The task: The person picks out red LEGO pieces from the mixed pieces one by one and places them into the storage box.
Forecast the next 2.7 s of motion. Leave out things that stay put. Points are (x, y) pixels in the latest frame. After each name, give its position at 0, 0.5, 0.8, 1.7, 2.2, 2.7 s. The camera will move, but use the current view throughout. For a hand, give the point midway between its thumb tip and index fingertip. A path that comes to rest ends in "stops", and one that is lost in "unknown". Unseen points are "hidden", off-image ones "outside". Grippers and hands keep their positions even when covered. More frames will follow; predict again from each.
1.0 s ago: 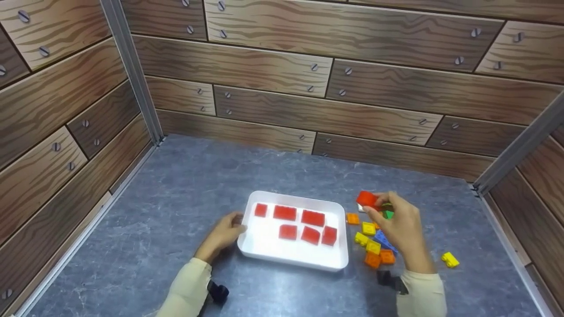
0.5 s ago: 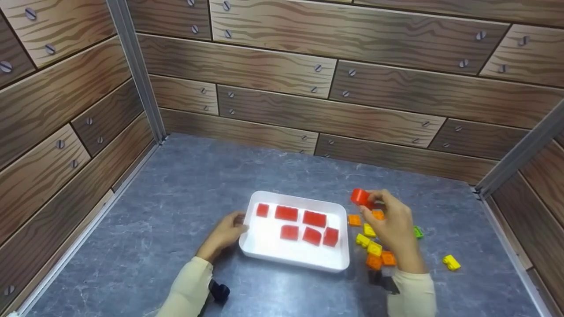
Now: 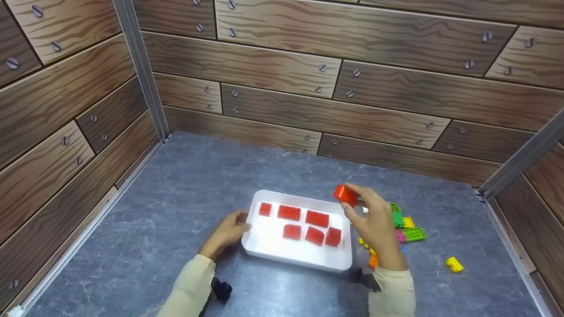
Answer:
red LEGO brick: (345, 195) (322, 194) (301, 193) (269, 212) (264, 227) hidden
right hand: (351, 198) (329, 197) (308, 196) (277, 215) (273, 228) unknown

